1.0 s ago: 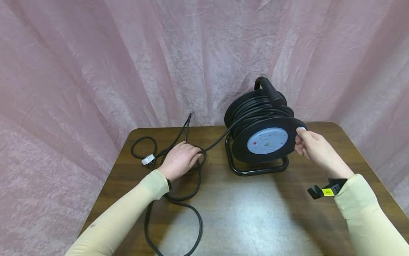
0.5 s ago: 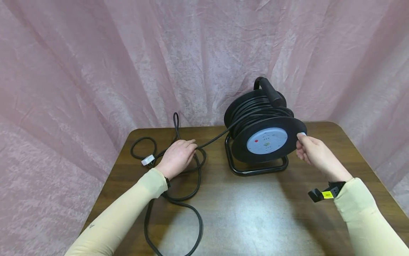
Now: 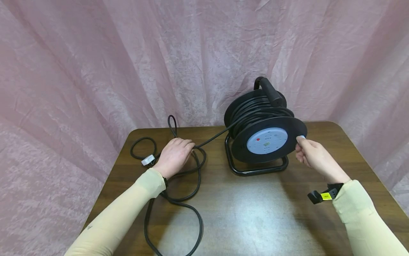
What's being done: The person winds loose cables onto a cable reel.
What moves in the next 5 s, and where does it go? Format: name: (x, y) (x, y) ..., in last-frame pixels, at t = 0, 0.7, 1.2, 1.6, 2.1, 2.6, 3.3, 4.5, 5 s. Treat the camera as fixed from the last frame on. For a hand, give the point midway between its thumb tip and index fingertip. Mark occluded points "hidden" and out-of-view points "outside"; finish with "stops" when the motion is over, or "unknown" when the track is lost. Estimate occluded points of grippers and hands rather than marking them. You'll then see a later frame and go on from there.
left hand: (191, 147) (189, 148) (185, 146) (185, 146) (185, 149) (188, 150) (193, 153) (198, 152) (200, 152)
right hand: (295, 145) (291, 151) (286, 156) (283, 158) (276, 162) (270, 164) (259, 167) (243, 167) (239, 166)

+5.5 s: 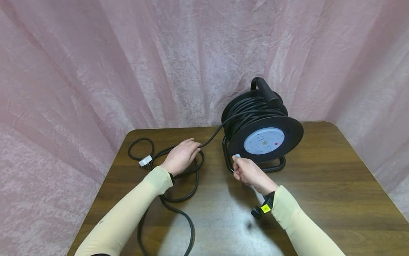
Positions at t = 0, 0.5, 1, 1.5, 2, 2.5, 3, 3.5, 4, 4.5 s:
left hand: (199, 148) (203, 144) (206, 143) (207, 142) (213, 140) (217, 142) (213, 152) (211, 152) (208, 152) (208, 155)
right hand: (232, 164) (230, 161) (230, 157) (230, 154) (232, 149) (233, 146) (237, 143) (242, 140) (248, 136) (259, 132)

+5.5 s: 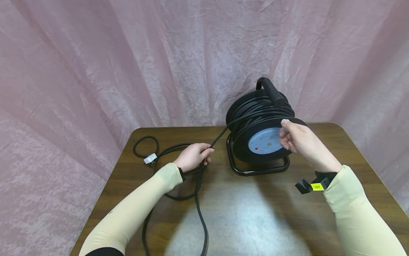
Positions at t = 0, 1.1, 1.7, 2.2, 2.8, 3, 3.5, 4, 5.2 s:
black cable with white plug: (184, 177) (186, 176) (186, 176) (185, 177) (185, 177) (185, 178) (185, 177) (185, 174) (179, 159)
left hand: (212, 151) (217, 143) (219, 146) (215, 160) (212, 159) (212, 158) (212, 155) (212, 152) (214, 152)
right hand: (278, 130) (294, 135) (296, 138) (296, 141) (295, 147) (294, 149) (288, 155) (283, 159) (273, 165)

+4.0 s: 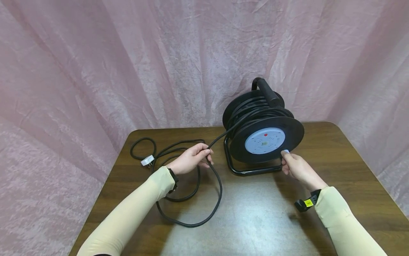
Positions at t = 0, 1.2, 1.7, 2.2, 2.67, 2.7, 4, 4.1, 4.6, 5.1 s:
black cable with white plug: (183, 175) (176, 160) (177, 159) (177, 158) (177, 156) (177, 156) (175, 153) stops
left hand: (209, 152) (212, 153) (216, 156) (217, 162) (218, 166) (217, 167) (209, 171) (209, 171) (207, 171) (207, 168)
right hand: (280, 158) (270, 164) (263, 166) (258, 167) (254, 167) (254, 168) (242, 167) (241, 167) (236, 166) (235, 165)

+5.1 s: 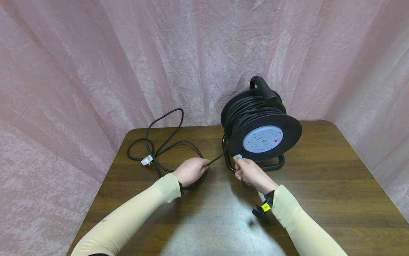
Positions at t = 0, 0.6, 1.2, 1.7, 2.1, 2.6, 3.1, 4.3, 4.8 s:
left hand: (206, 167) (202, 160) (202, 156) (203, 155) (202, 156) (202, 156) (203, 156) (201, 161) (204, 159)
right hand: (233, 164) (231, 163) (229, 158) (229, 153) (231, 147) (237, 141) (240, 139) (263, 130) (271, 129)

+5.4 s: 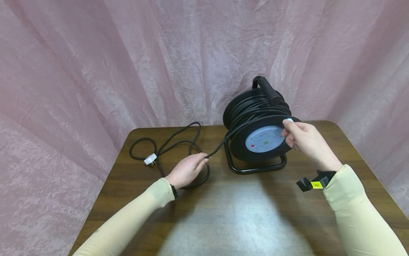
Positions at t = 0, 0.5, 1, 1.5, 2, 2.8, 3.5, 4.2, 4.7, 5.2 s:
black cable with white plug: (176, 154) (177, 154) (177, 155) (177, 156) (177, 159) (179, 164) (181, 168) (183, 171) stops
left hand: (208, 160) (208, 160) (207, 161) (208, 157) (210, 155) (211, 153) (213, 152) (215, 151) (217, 151) (219, 153)
right hand: (281, 129) (287, 132) (291, 135) (293, 140) (292, 144) (287, 152) (280, 157) (273, 161) (267, 163) (261, 165)

